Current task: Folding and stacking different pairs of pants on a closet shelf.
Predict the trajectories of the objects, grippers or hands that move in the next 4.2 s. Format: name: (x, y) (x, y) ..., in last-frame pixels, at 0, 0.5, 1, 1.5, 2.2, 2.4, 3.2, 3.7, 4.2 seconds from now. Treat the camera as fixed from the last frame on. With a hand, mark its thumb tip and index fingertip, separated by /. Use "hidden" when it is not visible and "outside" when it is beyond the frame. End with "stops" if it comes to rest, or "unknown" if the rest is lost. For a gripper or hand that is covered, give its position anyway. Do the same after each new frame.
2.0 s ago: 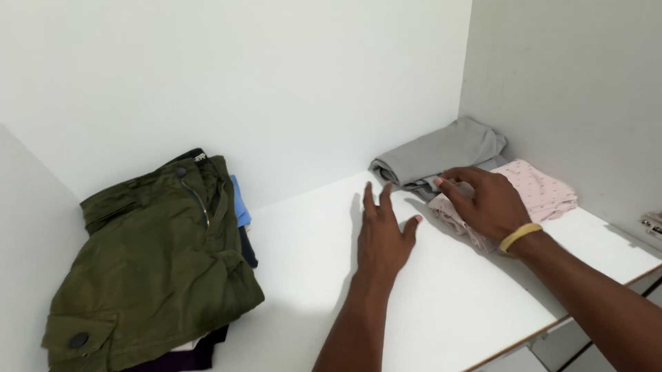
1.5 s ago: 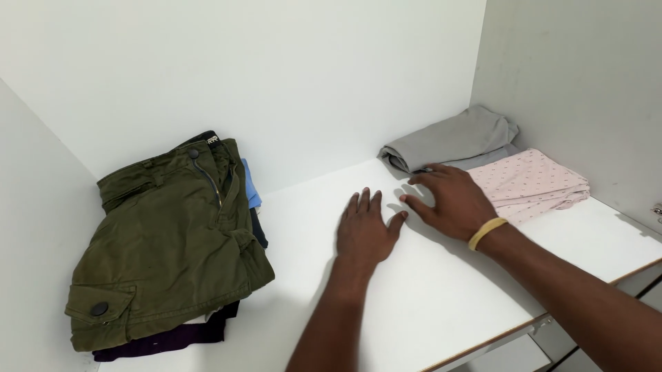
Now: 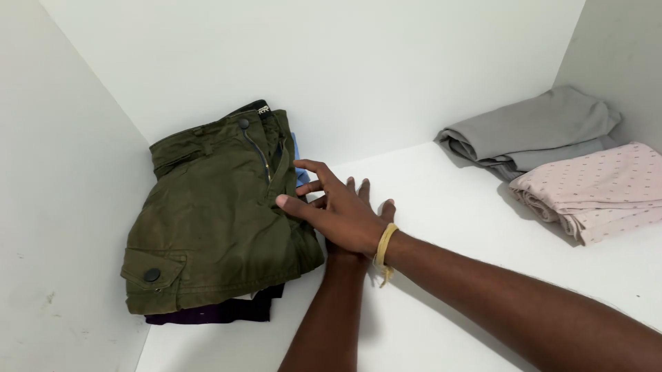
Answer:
folded olive green cargo pants: (219, 212) (219, 212) (214, 212) (212, 214) (234, 220) (235, 222) (270, 212) (298, 223) (366, 215)
left hand: (389, 211)/(361, 180) (385, 205)/(369, 180) (384, 207)/(356, 182) (388, 209)/(358, 186) (388, 233)/(377, 191) (383, 241)/(379, 203) (372, 287)/(360, 253) (357, 313)/(344, 281) (350, 300)/(340, 275)
right hand: (284, 204)/(301, 165) (280, 171)/(288, 182) (227, 182)/(258, 166) (241, 191)/(258, 161) (270, 199)/(279, 169) (275, 200)/(288, 167) (301, 174)/(294, 139) (341, 186)/(337, 130) (411, 183)/(383, 123)

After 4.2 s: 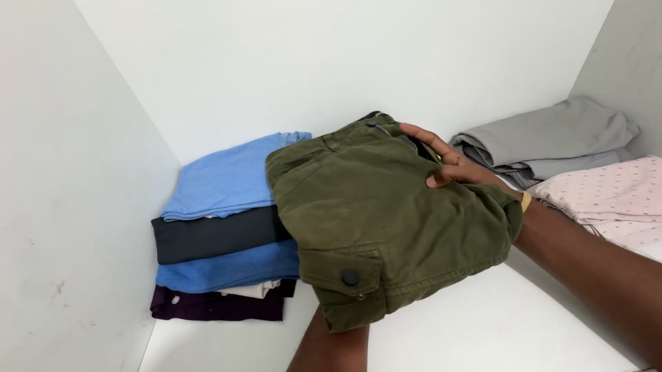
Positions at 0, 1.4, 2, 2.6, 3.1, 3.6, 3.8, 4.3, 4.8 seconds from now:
folded olive green cargo pants: (387, 215) (417, 237) (426, 234) (420, 239) stops
left hand: (360, 306)/(349, 281) (335, 197)/(342, 193) (323, 169)/(323, 168) (346, 199)/(323, 173) (361, 174)/(321, 167) (388, 199)/(364, 175) (402, 218)/(367, 183) (371, 196)/(359, 179) (371, 201)/(360, 185)
right hand: (428, 186)/(398, 128) (445, 158)/(434, 179) (432, 183)/(439, 152) (404, 214)/(390, 181) (399, 215)/(399, 175) (393, 208)/(384, 180) (393, 215)/(385, 182) (397, 198)/(406, 168) (387, 221)/(379, 186)

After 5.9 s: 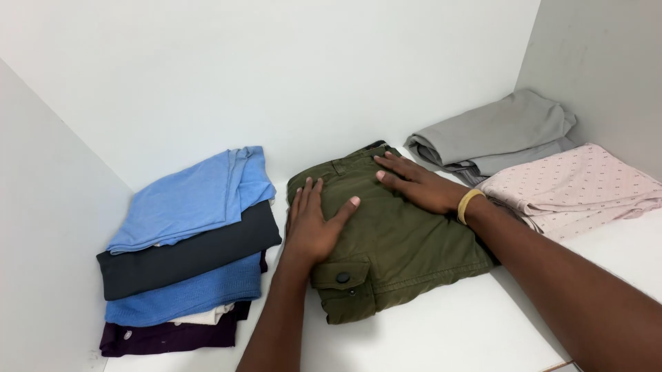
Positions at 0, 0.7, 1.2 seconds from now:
right hand: (380, 180)/(379, 158) (386, 187)/(367, 173) (384, 182)/(388, 155)

